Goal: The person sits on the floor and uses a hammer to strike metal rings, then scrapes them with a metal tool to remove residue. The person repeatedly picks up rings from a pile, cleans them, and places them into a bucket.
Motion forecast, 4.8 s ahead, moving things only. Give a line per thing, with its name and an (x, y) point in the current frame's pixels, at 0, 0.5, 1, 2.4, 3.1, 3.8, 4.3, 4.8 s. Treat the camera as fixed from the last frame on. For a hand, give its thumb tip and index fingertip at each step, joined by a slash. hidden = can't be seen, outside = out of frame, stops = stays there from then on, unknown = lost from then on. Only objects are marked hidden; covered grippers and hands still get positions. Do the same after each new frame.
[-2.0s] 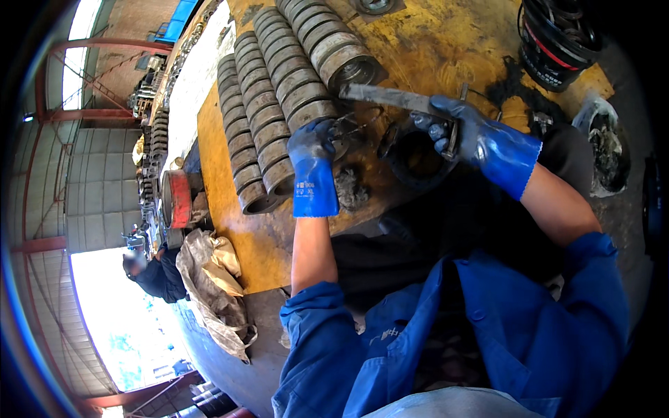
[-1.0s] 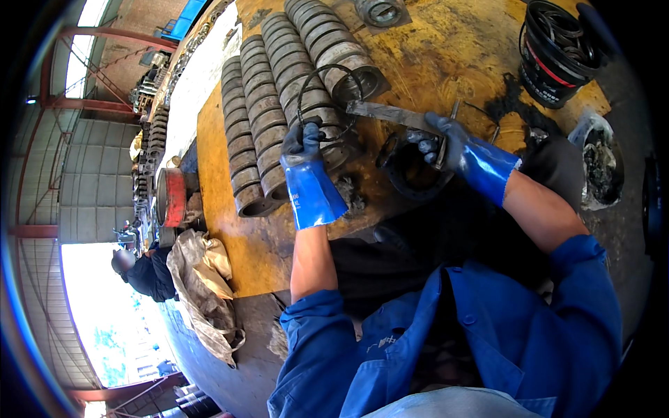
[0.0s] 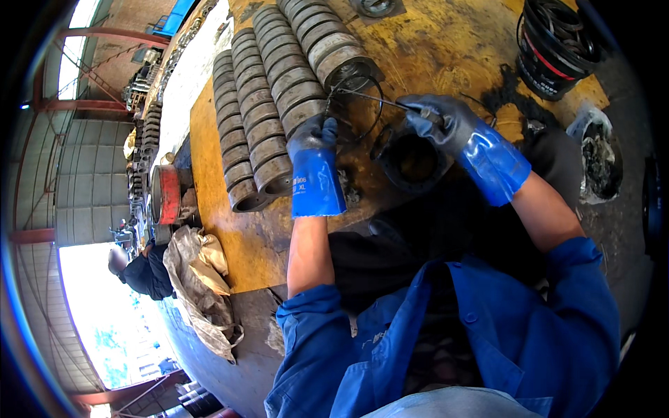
flat metal scraper with long bolt: (389, 101) (381, 108) (412, 81) (404, 83) (610, 182) (607, 183) (599, 210) (637, 196)
thin metal ring: (353, 108) (332, 112) (339, 111) (361, 135) (355, 129) (353, 140) (366, 140) (358, 118)
left hand: (330, 120)/(323, 120) (310, 123)/(314, 125) (310, 125)/(316, 124) (337, 135)/(337, 136) (324, 129)/(327, 130) (323, 141)/(324, 142) (333, 143)/(335, 142) (325, 129)/(329, 126)
right hand: (413, 125)/(404, 106) (410, 135)/(397, 116) (440, 76)/(431, 85) (452, 76)/(427, 82) (623, 173)/(611, 166) (601, 201)/(604, 195) (598, 247)/(599, 230) (632, 200)/(633, 188)

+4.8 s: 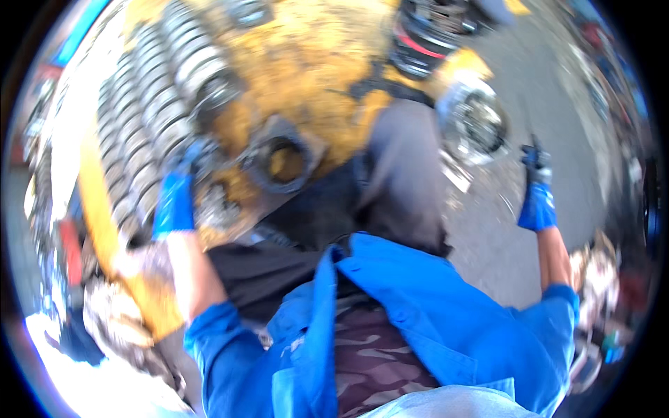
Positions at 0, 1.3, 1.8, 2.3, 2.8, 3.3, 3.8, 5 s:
flat metal scraper with long bolt: (534, 144) (267, 79) (268, 87) (249, 98) (239, 99) (252, 88) (250, 114) (240, 111)
thin metal ring: (222, 131) (202, 110) (203, 115) (210, 119) (198, 121) (165, 118) (175, 116) (155, 118)
left hand: (191, 147)/(196, 144) (184, 137)/(187, 134) (187, 140)/(190, 139) (200, 136)/(203, 134) (180, 141)/(184, 138) (153, 149)/(160, 138) (165, 145)/(170, 138) (146, 150)/(153, 140)
right hand: (528, 149)/(527, 138) (286, 83)/(277, 88) (286, 80)/(273, 92) (266, 102)/(261, 109) (271, 99)/(264, 104) (287, 80)/(280, 90) (270, 116)/(269, 121) (267, 102)/(254, 121)

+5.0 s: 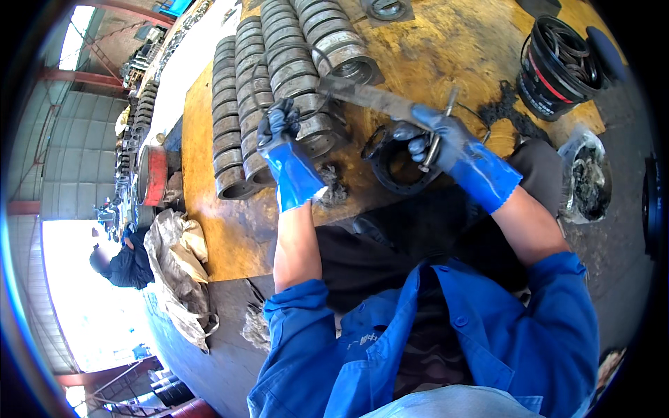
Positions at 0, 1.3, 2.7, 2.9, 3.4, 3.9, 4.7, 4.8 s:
flat metal scraper with long bolt: (387, 103) (388, 95) (374, 108) (358, 123) (392, 88) (375, 93) (368, 96) (370, 96)
thin metal ring: (293, 84) (351, 90) (351, 93) (356, 87) (348, 69) (286, 80) (274, 75) (270, 75)
left hand: (277, 111)/(285, 103) (329, 115)/(329, 105) (356, 70)/(348, 65) (364, 60)/(348, 60) (333, 57)/(325, 56) (274, 99)/(282, 93) (291, 105)/(284, 93) (288, 107)/(280, 94)
right hand: (415, 104)/(398, 118) (407, 119)/(399, 94) (395, 131)/(381, 105) (386, 132)/(376, 120) (405, 105)/(396, 97) (401, 106)/(389, 108) (396, 106)/(381, 110) (397, 105)/(382, 109)

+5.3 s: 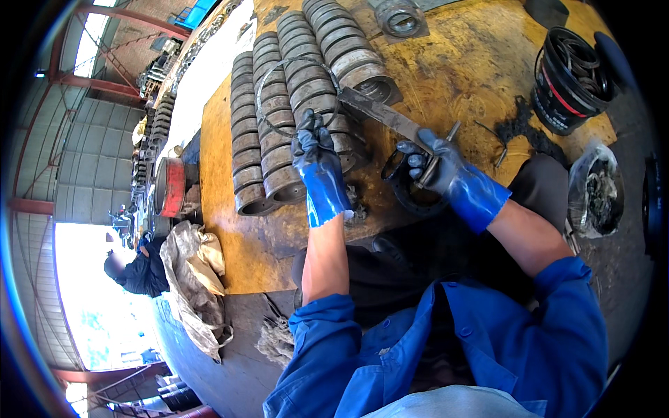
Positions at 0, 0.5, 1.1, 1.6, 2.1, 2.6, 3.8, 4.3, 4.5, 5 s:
flat metal scraper with long bolt: (392, 119) (405, 109) (410, 109) (413, 109) (416, 105) (411, 116) (410, 118) (411, 126) (414, 127) (407, 131)
thin metal ring: (299, 97) (317, 96) (319, 100) (325, 105) (356, 118) (360, 131) (378, 123) (424, 121) (422, 127) (393, 123)
left hand: (303, 131)/(305, 116) (311, 133)/(320, 122) (310, 135)/(320, 125) (314, 139)/(323, 128) (337, 143)/(345, 139) (347, 148)/(350, 145) (348, 143)/(363, 138) (385, 167)/(379, 155) (418, 177)/(410, 160) (380, 146)/(388, 150)
right hand: (421, 131)/(407, 132) (436, 117)/(422, 122) (443, 122)/(425, 121) (442, 118)/(429, 120) (452, 118)/(444, 115) (443, 123)/(431, 133) (448, 117)/(433, 127) (440, 125)/(426, 136) (441, 130)/(428, 136) (433, 134)/(421, 143)

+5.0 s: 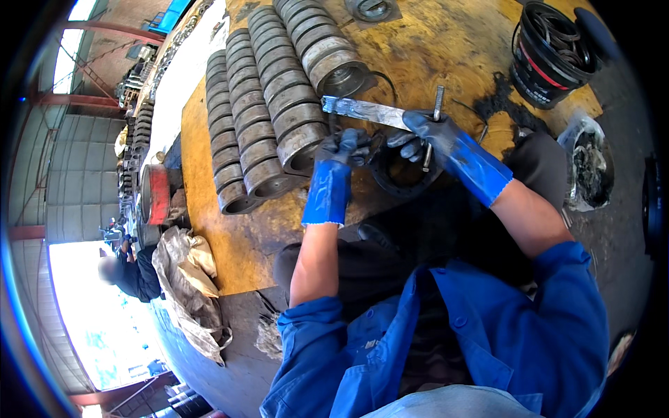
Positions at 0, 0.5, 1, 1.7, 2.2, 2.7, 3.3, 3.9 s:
flat metal scraper with long bolt: (378, 113) (373, 111) (372, 110) (382, 92) (392, 87) (377, 109) (403, 71) (531, 12)
thin metal ring: (364, 107) (270, 108) (271, 108) (292, 100) (323, 106) (336, 116) (322, 115) (504, 15)
left hand: (352, 131)/(362, 135) (285, 127)/(298, 112) (294, 127)/(307, 111) (315, 127)/(325, 112) (327, 137)/(330, 128) (338, 142)/(343, 142) (330, 133)/(338, 132) (491, 34)/(495, 38)
right hand: (405, 114)/(394, 124) (409, 110)/(392, 122) (410, 110)/(392, 121) (422, 96)/(411, 102) (428, 90)/(417, 94) (409, 118)/(398, 124) (443, 85)/(417, 91) (559, 55)/(533, 35)

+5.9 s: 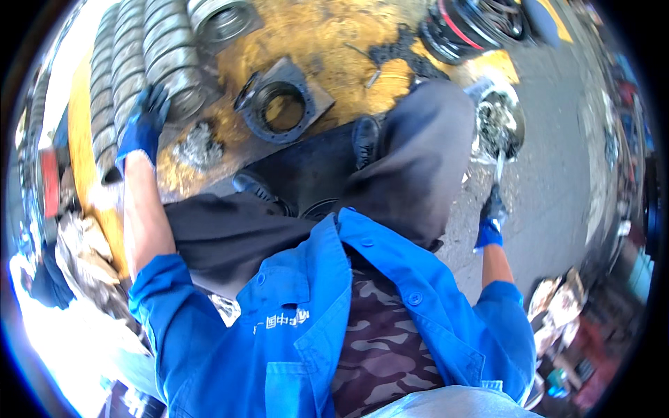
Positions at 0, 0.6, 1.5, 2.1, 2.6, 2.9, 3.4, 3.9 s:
flat metal scraper with long bolt: (499, 172) (473, 124) outside outside (234, 4) (213, 55) (222, 69) (224, 78)
thick greasy metal ring: (248, 92) (248, 92) (248, 91) (234, 90) (192, 51) (205, 73) (210, 87) (214, 97)
left hand: (153, 108)/(157, 91) (203, 77)/(203, 77) (250, 105)/(244, 104) (219, 92)/(214, 93) (163, 70)/(169, 73) (179, 82)/(176, 84) (187, 91)/(175, 96) (190, 98)/(180, 102)
right hand: (491, 201)/(496, 185) (548, 199)/(554, 188) outside outside (265, 23)/outside (274, 56)/(240, 53) (268, 63)/(242, 66) (269, 72)/(237, 73)

